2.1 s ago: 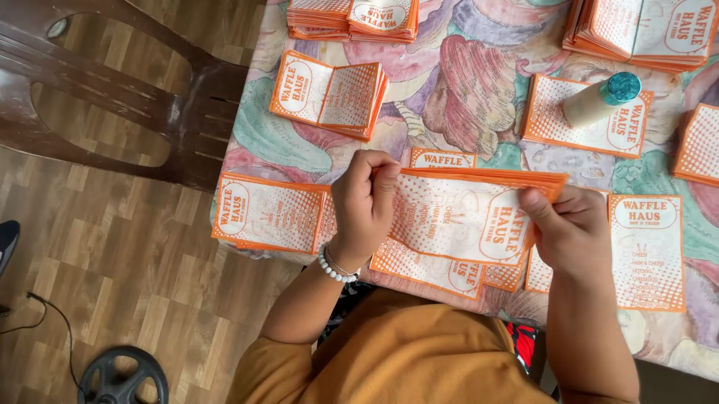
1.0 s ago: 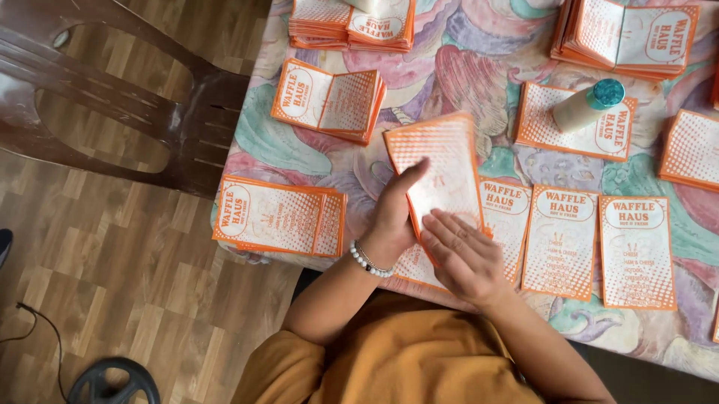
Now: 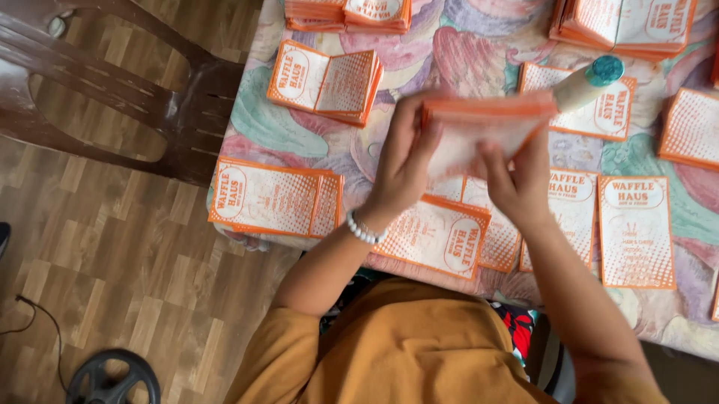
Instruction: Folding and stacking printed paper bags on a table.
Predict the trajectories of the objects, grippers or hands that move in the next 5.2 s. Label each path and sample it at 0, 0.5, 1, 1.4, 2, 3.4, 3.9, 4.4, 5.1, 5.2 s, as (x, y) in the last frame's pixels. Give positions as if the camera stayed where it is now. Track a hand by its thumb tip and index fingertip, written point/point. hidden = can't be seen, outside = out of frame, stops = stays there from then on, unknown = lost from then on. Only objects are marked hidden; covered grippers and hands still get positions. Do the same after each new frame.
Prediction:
stack of orange and white paper bags: (481, 132) (459, 113) (459, 287) (466, 300) (467, 307) (486, 308) (476, 306) (474, 309) (482, 301) (483, 303)
left hand: (433, 122)/(443, 88) (414, 80)/(431, 88) (439, 232)/(446, 223) (441, 260)/(453, 246) (449, 266)/(447, 261) (441, 283)/(454, 264) (447, 279)/(458, 259) (448, 281)/(450, 265) (438, 275)/(447, 262) (439, 272)/(444, 261)
right hand: (490, 143)/(518, 106) (469, 115)/(477, 114) (491, 288)/(490, 235) (498, 271)/(519, 245) (496, 277)/(550, 237) (552, 298)/(572, 250) (526, 280)/(529, 278) (513, 282)/(513, 279) (547, 288)/(554, 293) (541, 293)/(557, 267)

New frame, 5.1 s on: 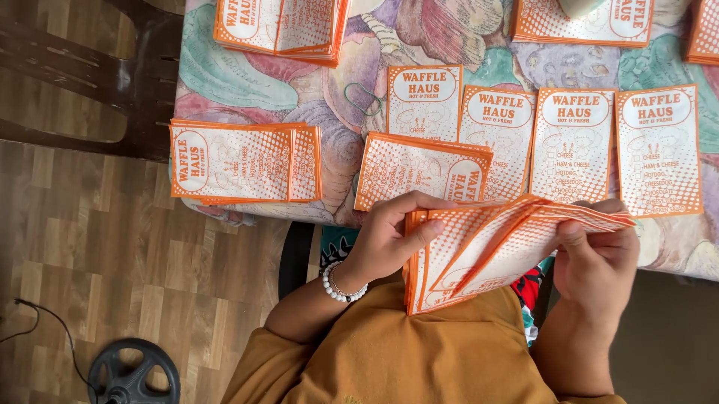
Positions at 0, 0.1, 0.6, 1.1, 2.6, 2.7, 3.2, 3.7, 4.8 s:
stack of orange and white paper bags: (494, 247) (495, 249) (487, 251) (487, 248) (485, 246) (479, 249) (483, 244) (483, 243) (493, 237)
right hand: (569, 223)/(576, 228) (561, 230)/(577, 199) (543, 231)/(558, 188) (549, 225)/(566, 200) (551, 227)/(560, 218) (532, 233)/(540, 188) (539, 227)/(544, 192) (543, 224)/(550, 213) (548, 225)/(554, 185)

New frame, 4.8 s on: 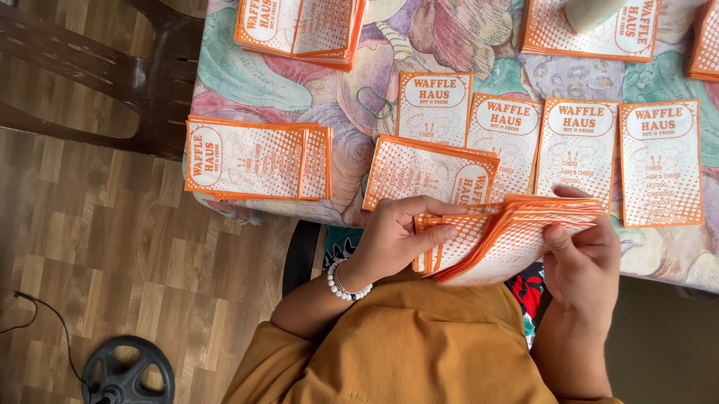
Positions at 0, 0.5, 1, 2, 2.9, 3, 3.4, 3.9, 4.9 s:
stack of orange and white paper bags: (500, 238) (503, 236) (501, 231) (506, 55) (448, 96) (431, 96) (430, 79) (421, 94) (421, 96)
left hand: (452, 231)/(459, 213) (454, 224)/(453, 212) (460, 221)/(458, 206) (471, 55)/(469, 9) (433, 91)/(423, 91) (413, 87)/(404, 89) (414, 79)/(405, 82) (406, 88)/(394, 85) (404, 89)/(397, 88)
right hand: (554, 228)/(560, 190) (569, 220)/(571, 212) (565, 218)/(566, 205) (519, 62)/outside (496, 76)/(507, 87) (501, 56)/(505, 65) (472, 80)/(472, 61) (491, 66)/(503, 22) (517, 63)/(536, 37)

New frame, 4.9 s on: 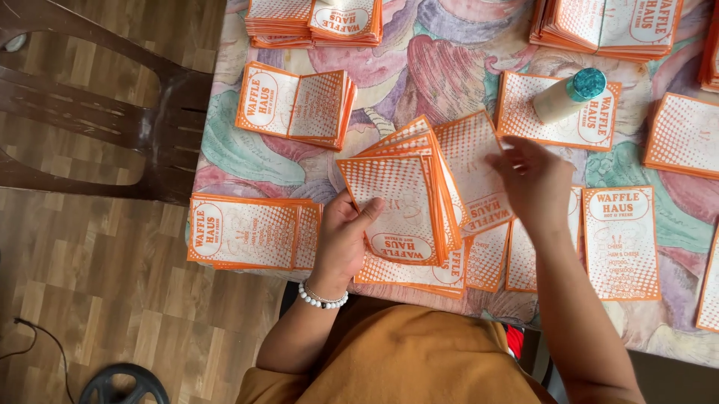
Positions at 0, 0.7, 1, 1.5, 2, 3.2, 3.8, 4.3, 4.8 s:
stack of orange and white paper bags: (399, 202) (407, 204) (405, 212) (414, 210) (409, 214) (418, 214) (396, 216) (400, 215) (400, 220)
left hand: (383, 197)/(378, 194) (392, 202)/(386, 203) (393, 206)/(386, 210) (396, 205)/(390, 205) (394, 206)/(386, 202) (396, 212)/(396, 201) (371, 212)/(364, 211) (376, 212)/(370, 212) (383, 221)/(380, 217)
right hand: (488, 159)/(503, 139) (444, 197)/(448, 170) (486, 162)/(493, 164) (462, 210)/(475, 180) (491, 156)/(522, 126) (499, 202)/(507, 186) (454, 208)/(453, 183) (454, 209)/(452, 178) (492, 175)/(487, 148)

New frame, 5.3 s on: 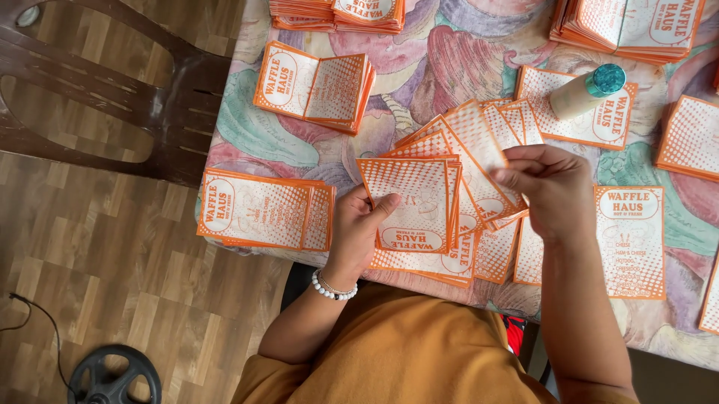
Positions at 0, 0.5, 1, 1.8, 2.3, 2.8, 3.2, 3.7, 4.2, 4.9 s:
left hand: (399, 196)/(396, 192) (405, 190)/(398, 193) (405, 187)/(394, 184) (407, 191)/(399, 193) (402, 186)/(394, 180) (408, 184)/(396, 183) (403, 186)/(396, 184) (403, 193)/(401, 186) stops
right hand: (499, 173)/(508, 155) (481, 175)/(488, 148) (469, 190)/(478, 162) (478, 182)/(494, 162) (469, 182)/(467, 160) (478, 188)/(483, 179) (511, 155)/(522, 131) (517, 148)/(547, 116) (498, 169)/(514, 141) (513, 152)/(540, 123)

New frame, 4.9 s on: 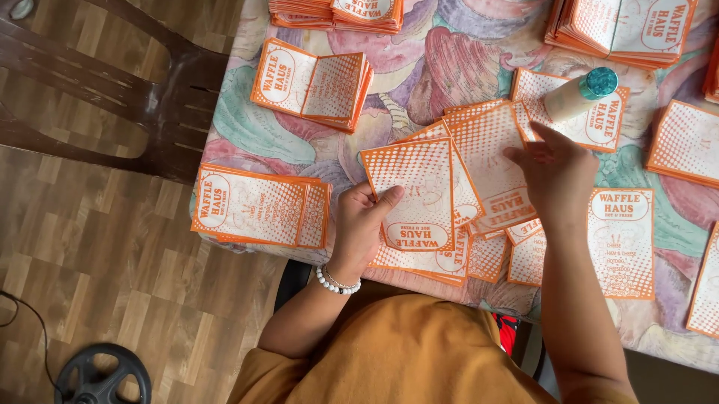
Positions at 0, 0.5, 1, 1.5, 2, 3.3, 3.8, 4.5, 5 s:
stack of orange and white paper bags: (413, 195) (385, 188) (480, 171) (496, 148) (492, 74) hidden hidden (594, 86) (633, 212)
single Waffle Haus paper bag: (249, 204) (249, 204) (249, 204) (249, 204) (249, 204) (249, 204) (251, 207) (382, 172) (477, 187)
left hand: (401, 189)/(400, 187) (374, 187)/(375, 184) (459, 161)/(443, 158) (473, 167)/(433, 111) (449, 104)/(451, 53) (219, 194)/(189, 185) (203, 189)/(194, 189) (375, 113)/(367, 109) (494, 117)/(496, 109)
right hand: (508, 151)/(534, 122) (512, 161)/(540, 124) (528, 144)/(541, 130) (509, 159)/(526, 148) (500, 107)/(521, 71) unknown

